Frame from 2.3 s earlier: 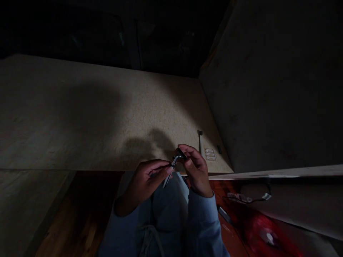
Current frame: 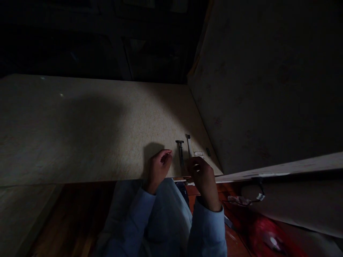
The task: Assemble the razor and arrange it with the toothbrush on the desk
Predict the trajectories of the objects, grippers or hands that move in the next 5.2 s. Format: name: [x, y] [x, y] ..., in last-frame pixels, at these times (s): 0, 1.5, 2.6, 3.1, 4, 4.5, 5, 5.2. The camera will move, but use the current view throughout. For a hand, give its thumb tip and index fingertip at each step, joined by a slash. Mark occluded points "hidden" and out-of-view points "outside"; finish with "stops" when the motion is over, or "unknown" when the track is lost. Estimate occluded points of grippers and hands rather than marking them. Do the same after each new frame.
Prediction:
left hand: [170, 154]/[172, 153] [133, 164]/[137, 162] [136, 168]/[140, 167] stops
right hand: [190, 165]/[186, 163] [148, 166]/[146, 166] [148, 167]/[146, 167] [148, 167]/[146, 168] [177, 172]/[173, 170] [210, 153]/[203, 144] unknown

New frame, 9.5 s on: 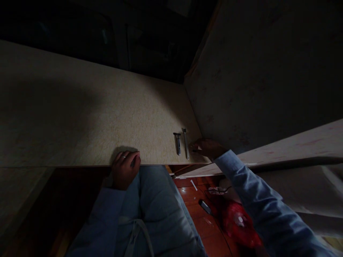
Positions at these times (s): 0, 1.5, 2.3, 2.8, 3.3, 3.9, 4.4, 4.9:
clear plastic cartridge case: [194, 151] [194, 151] [194, 152] [194, 151] [194, 151] [195, 147] [150, 142] [103, 141]
razor cartridge with teal strip: [195, 149] [194, 149] [194, 151] [194, 151] [194, 151] [195, 147] [151, 143] [104, 142]
left hand: [138, 154]/[140, 155] [138, 155]/[141, 154] [138, 155]/[141, 154] [138, 155]/[140, 154] [138, 155]/[140, 155] [137, 155]/[140, 155] [134, 155]/[133, 147] [111, 149]/[107, 133]
right hand: [196, 150]/[193, 148] [197, 151]/[193, 153] [198, 155]/[192, 153] [197, 155]/[192, 152] [198, 155]/[193, 148] [195, 149]/[196, 140] [153, 149]/[151, 133] [107, 145]/[105, 134]

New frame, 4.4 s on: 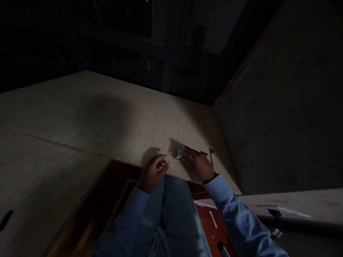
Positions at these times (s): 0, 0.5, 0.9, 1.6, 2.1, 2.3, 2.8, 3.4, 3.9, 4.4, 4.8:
silver razor handle: [205, 163] [205, 163] [205, 163] [204, 161] [197, 157] [177, 151] [170, 152] [160, 152] stops
white toothbrush: [212, 160] [212, 160] [212, 160] [211, 162] [207, 160] [197, 161] [186, 151] [168, 152] stops
clear plastic cartridge case: [181, 155] [146, 146] [152, 144] stops
razor cartridge with teal strip: [181, 156] [146, 147] [152, 145] stops
black razor head cartridge: [204, 153] [204, 153] [204, 153] [204, 152] [199, 149] [179, 144] [172, 143] [163, 142] stops
left hand: [167, 164]/[167, 157] [149, 154]/[148, 141] [151, 148]/[152, 139] [206, 163]/[203, 156] [198, 157]/[198, 153] [178, 153]/[179, 150] unknown
right hand: [182, 162]/[182, 148] [147, 150]/[147, 141] [160, 151]/[161, 141] [214, 165]/[212, 165] [209, 165]/[207, 166] [203, 162]/[200, 161] [187, 157]/[186, 158] [168, 151]/[168, 151] [173, 155]/[170, 155] [173, 158]/[169, 157] [198, 166]/[195, 164]

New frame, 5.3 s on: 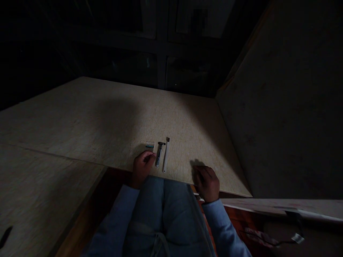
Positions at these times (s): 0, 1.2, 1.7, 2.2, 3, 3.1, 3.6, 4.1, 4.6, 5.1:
silver razor handle: [159, 155] [159, 155] [159, 155] [159, 155] [159, 155] [159, 155] [159, 155] [159, 155] [160, 152] [169, 159]
left hand: [155, 154]/[155, 157] [155, 155]/[156, 158] [155, 155]/[156, 158] [156, 155]/[156, 158] [156, 155]/[156, 158] [156, 155]/[156, 158] [156, 155]/[156, 158] [156, 155]/[156, 157] [161, 155]/[161, 151] [168, 159]/[166, 153]

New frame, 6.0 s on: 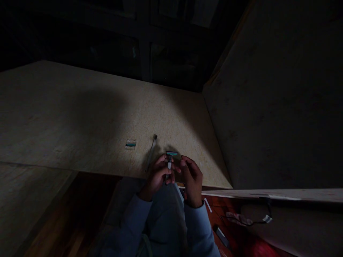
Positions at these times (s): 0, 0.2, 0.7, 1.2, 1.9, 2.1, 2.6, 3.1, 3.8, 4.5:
silver razor handle: [169, 166] [172, 166] [168, 171] [168, 174] [171, 172] [172, 173] [172, 170] [176, 170] [192, 165] [200, 163]
black razor head cartridge: [172, 153] [175, 154] [175, 158] [176, 164] [181, 167] [183, 168] [190, 163] [196, 166] [208, 168] [223, 165]
left hand: [172, 171]/[171, 162] [174, 163]/[173, 157] [168, 158]/[173, 165] [171, 163]/[171, 175] [173, 164]/[172, 175] [173, 164]/[172, 175] [173, 162]/[175, 167] [178, 163]/[176, 160] [196, 155]/[191, 157] [202, 155]/[200, 155]
right hand: [183, 163]/[181, 158] [173, 162]/[177, 151] [173, 164]/[176, 154] [176, 172]/[175, 159] [183, 176]/[179, 162] [185, 176]/[182, 161] [190, 171]/[189, 158] [192, 173]/[194, 161] [202, 174]/[206, 164] [219, 169]/[219, 161]

